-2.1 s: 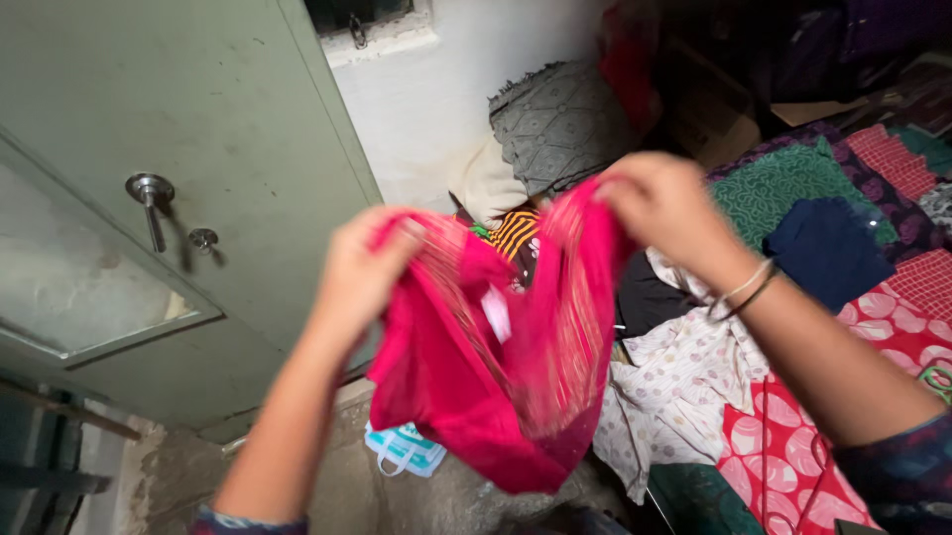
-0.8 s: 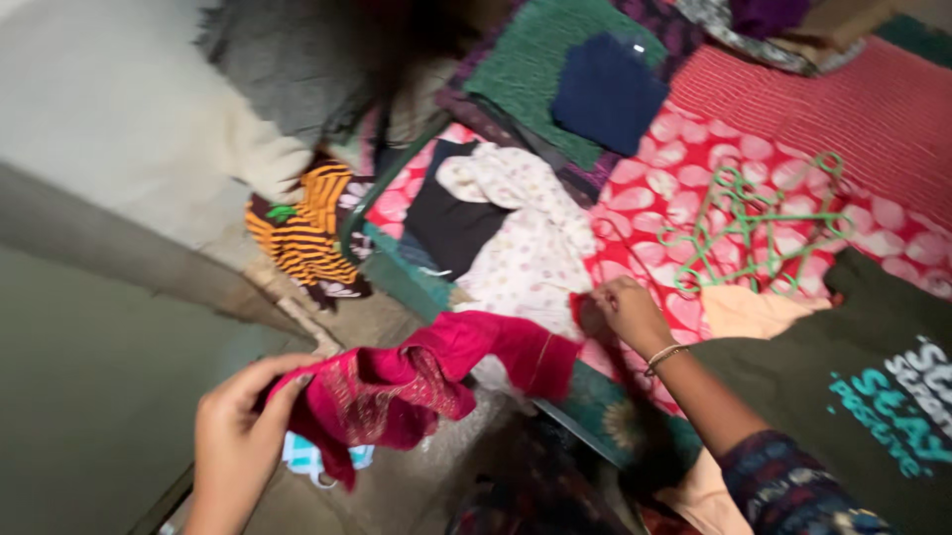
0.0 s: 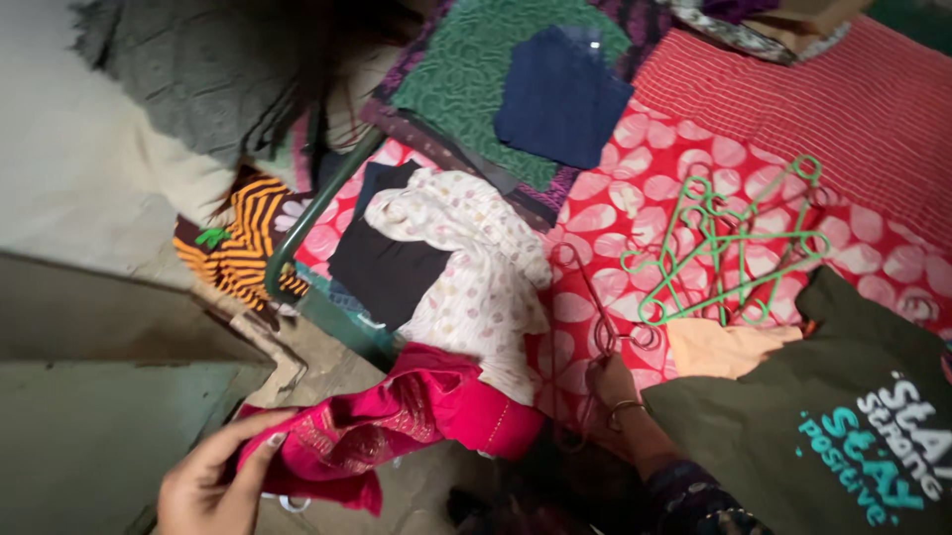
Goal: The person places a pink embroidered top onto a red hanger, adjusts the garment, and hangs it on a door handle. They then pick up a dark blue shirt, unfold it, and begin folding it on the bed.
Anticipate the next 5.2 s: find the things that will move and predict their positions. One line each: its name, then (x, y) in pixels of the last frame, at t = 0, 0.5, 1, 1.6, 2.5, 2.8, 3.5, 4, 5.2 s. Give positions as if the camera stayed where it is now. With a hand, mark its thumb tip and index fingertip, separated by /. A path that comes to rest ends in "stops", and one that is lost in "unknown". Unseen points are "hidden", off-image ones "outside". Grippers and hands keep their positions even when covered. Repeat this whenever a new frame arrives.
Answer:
pink embroidered top: (390, 416) (360, 449) outside outside outside outside outside outside outside
red plastic hanger: (588, 339) (546, 323) (428, 428) (341, 486) outside outside outside outside outside
left hand: (273, 439)/(281, 417) (226, 490)/(234, 467) outside outside outside outside outside outside outside
right hand: (591, 356)/(605, 356) (584, 339)/(599, 310) (502, 360)/(483, 360) (431, 376)/(413, 373) (230, 486)/(213, 474) (378, 308)/(388, 309) (402, 383)/(400, 369) (384, 357)/(374, 347) (370, 376)/(356, 379)

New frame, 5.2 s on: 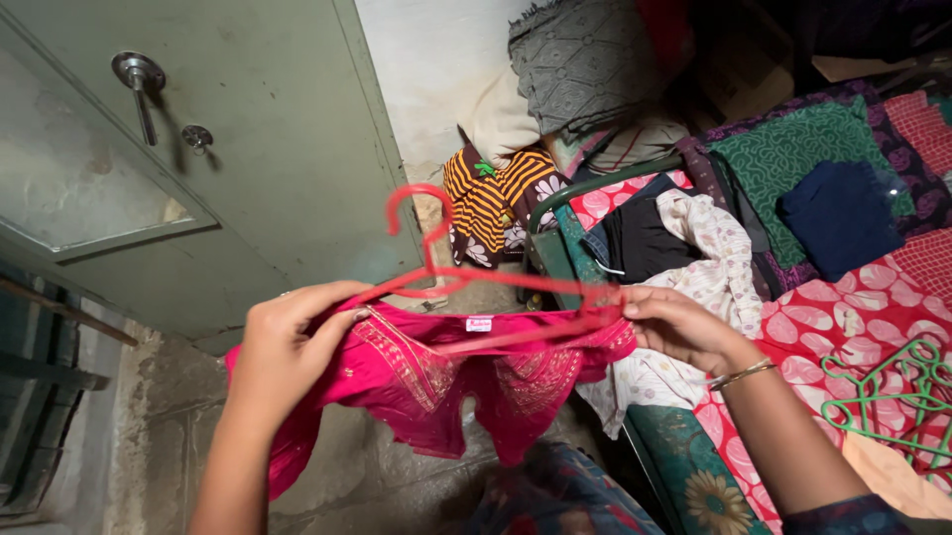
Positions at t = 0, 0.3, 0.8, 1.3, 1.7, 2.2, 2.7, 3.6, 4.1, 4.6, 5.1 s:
pink embroidered top: (454, 379) (454, 378) (460, 376) (477, 379) (501, 367) (529, 332) (549, 304) (533, 301) (539, 316) stops
red plastic hanger: (454, 294) (446, 296) (447, 297) (480, 312) (494, 277) (540, 222) (561, 182) (589, 181) (602, 177) (588, 171) (567, 189)
left hand: (350, 310)/(359, 286) (354, 319)/(362, 293) (358, 319)/(366, 294) (396, 326)/(405, 302) (411, 300)/(418, 276) (351, 271)/(349, 259) (406, 227)/(403, 194) (333, 260)/(361, 233) (311, 225)/(333, 206) (435, 205)/(420, 193) (462, 224)/(455, 193)
right hand: (625, 309)/(605, 307) (626, 304)/(604, 299) (633, 300)/(612, 299) (638, 303)/(618, 289) (609, 283)/(604, 246) (687, 236)/(677, 226) (702, 203)/(691, 190) (622, 43)/(620, 74) (605, 32)/(607, 59) (603, 31)/(603, 65) (582, 72)/(572, 104)

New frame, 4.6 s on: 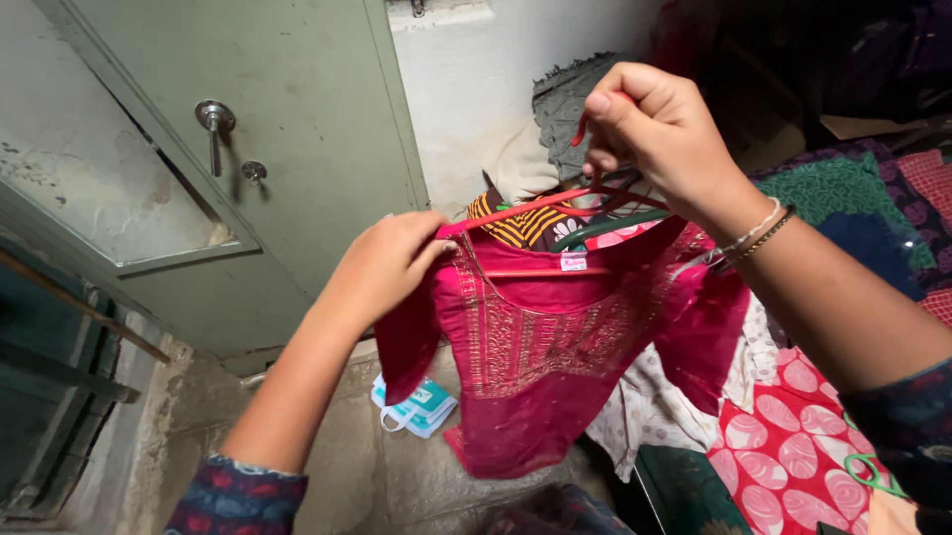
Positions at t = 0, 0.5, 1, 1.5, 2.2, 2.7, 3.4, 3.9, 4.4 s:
pink embroidered top: (550, 345) (544, 344) (565, 302) (625, 295) (588, 339) (519, 326) (489, 306) (484, 304) (502, 284)
red plastic hanger: (588, 213) (570, 228) (642, 184) (745, 164) (618, 234) (550, 206) (494, 176) (488, 162) (527, 112)
left hand: (452, 244)/(438, 233) (476, 259)/(470, 232) (390, 278)/(387, 247) (267, 257)/(265, 251) (305, 203)/(297, 198) (428, 223)/(409, 220) (368, 215)/(361, 211) (361, 208)/(357, 203) (270, 251)/(279, 224)
right hand: (596, 99)/(597, 125) (580, 131)/(573, 157) (702, 49)/(695, 78) outside/(817, 49) (634, 143)/(629, 156) (641, 147)/(620, 131) (642, 171)/(639, 157) (615, 170)/(611, 166) (660, 140)/(656, 133)

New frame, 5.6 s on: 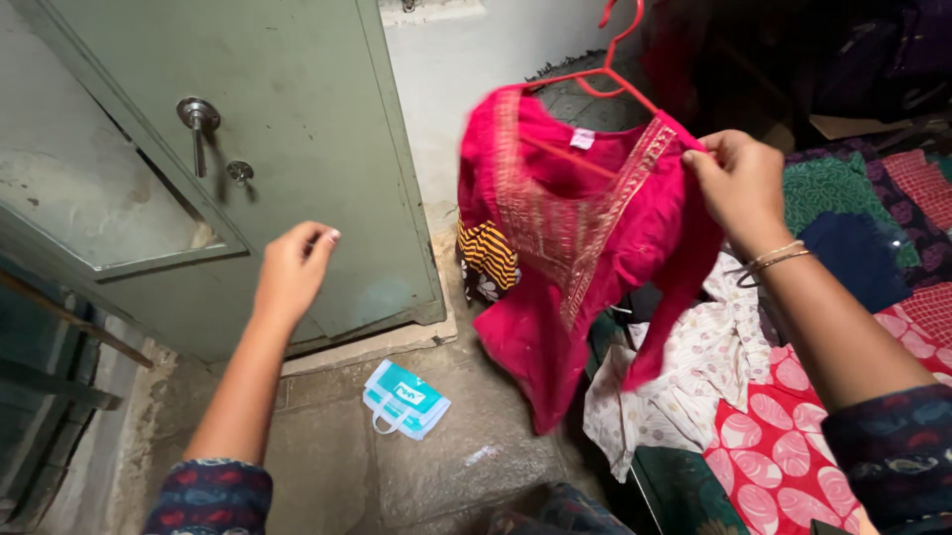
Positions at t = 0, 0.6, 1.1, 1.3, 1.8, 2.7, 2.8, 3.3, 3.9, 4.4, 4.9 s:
pink embroidered top: (573, 238) (549, 267) (559, 260) (588, 236) (721, 205) (528, 368) (535, 363) (561, 353) (546, 349) (525, 326) (539, 330)
red plastic hanger: (598, 97) (552, 127) (599, 93) (661, 55) (855, 64) (511, 253) (530, 245) (616, 234) (568, 218) (463, 288) (464, 283)
left hand: (332, 235)/(328, 235) (560, 308)/(541, 282) (494, 331)/(493, 305) (424, 333)/(425, 326) (285, 352)/(284, 345) (508, 298)/(511, 289) (499, 311)/(502, 300) (403, 329)/(405, 319) (457, 315)/(447, 298) (537, 361)/(521, 310) (506, 393)/(526, 322)
right hand: (682, 157)/(686, 155) (609, 206)/(594, 201) (654, 181)/(634, 178) (722, 145)/(694, 144) (914, 122)/(878, 117) (561, 331)/(557, 330) (582, 321)/(576, 320) (671, 275)/(646, 269) (613, 321)/(633, 297) (515, 429)/(527, 410) (560, 350)/(553, 348)

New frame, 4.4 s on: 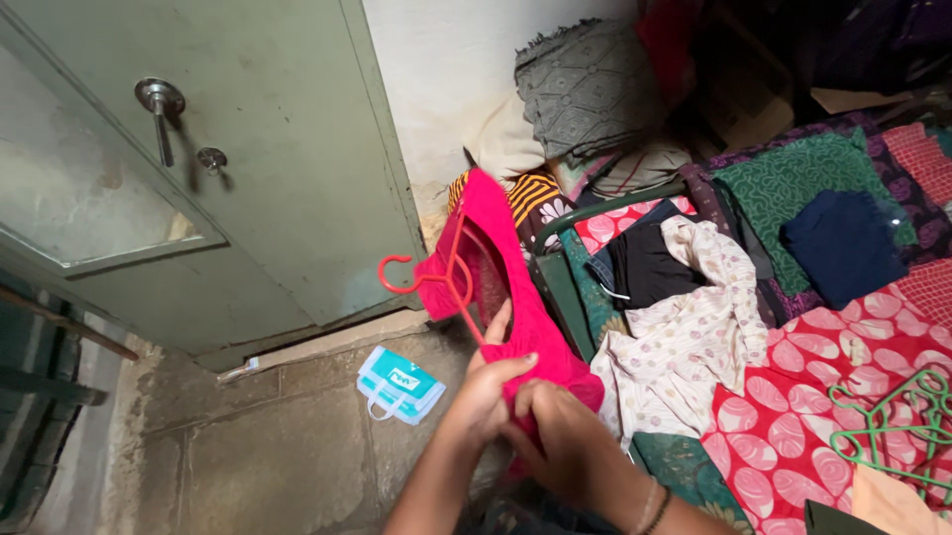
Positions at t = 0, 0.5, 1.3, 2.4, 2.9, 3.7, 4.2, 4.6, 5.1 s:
pink embroidered top: (521, 320) (536, 327) (549, 326) (542, 328) (563, 357) (546, 338) (539, 347) (516, 346) (519, 342)
red plastic hanger: (454, 279) (454, 275) (447, 271) (489, 272) (560, 251) (590, 230) (563, 229) (540, 238) (537, 226)
left hand: (534, 357)/(516, 299) (502, 403)/(522, 318) (495, 430)/(545, 339) (552, 414)/(560, 337) (572, 391)/(544, 324) (480, 258)/(475, 235) (461, 264)/(456, 243) (441, 270)/(434, 255) (449, 263)/(448, 248)
right hand: (511, 432)/(523, 412) (559, 345)/(550, 342) (582, 408)/(552, 365) (582, 319)/(563, 304) (582, 274)/(576, 258) (610, 217)/(609, 214) (671, 164)/(658, 143) (664, 240)/(658, 230) (635, 222)/(627, 205)

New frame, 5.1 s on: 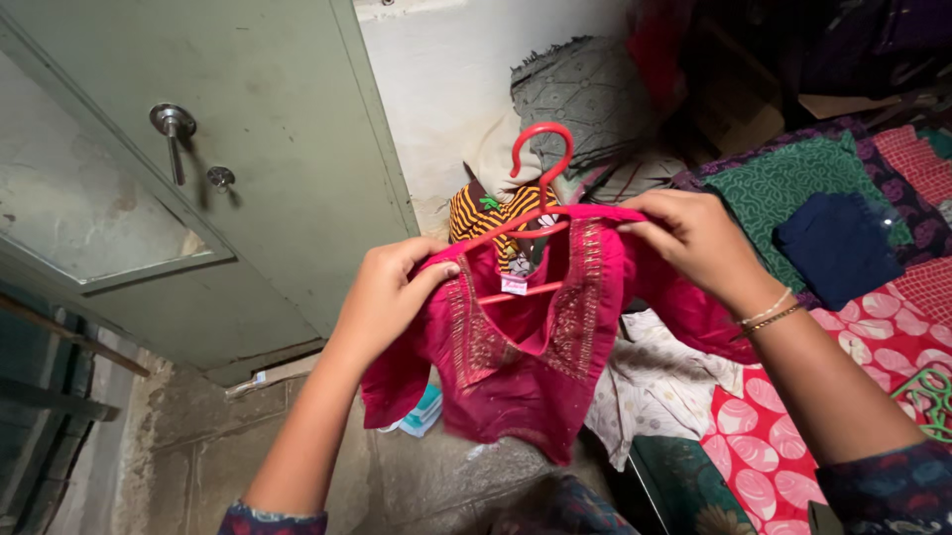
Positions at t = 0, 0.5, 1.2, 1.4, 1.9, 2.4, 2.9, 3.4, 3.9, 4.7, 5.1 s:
pink embroidered top: (521, 342) (530, 306) (558, 319) (543, 327) (536, 342) (532, 351) (510, 339) (489, 345) (450, 333) (432, 321) (434, 330)
red plastic hanger: (535, 230) (575, 203) (587, 212) (571, 238) (556, 249) (551, 258) (534, 244) (514, 251) (417, 217) (349, 199) (336, 207)
left hand: (452, 266)/(451, 253) (359, 258)/(350, 252) (421, 265)/(417, 265) (422, 259)/(417, 263) (443, 292)/(451, 274) (433, 297)/(428, 291) (412, 281)/(411, 270) (385, 290)/(385, 281) (289, 277)/(294, 271) (231, 282)/(237, 273) (210, 291)/(220, 282)
right hand: (629, 226)/(622, 209) (690, 199)/(684, 184) (709, 210)/(693, 193) (689, 230)/(676, 211) (656, 247)/(642, 234) (645, 259)/(638, 242) (693, 261)/(687, 230) (657, 279)/(657, 273) (725, 299)/(730, 290) (822, 248)/(813, 222) (867, 202)/(862, 198)

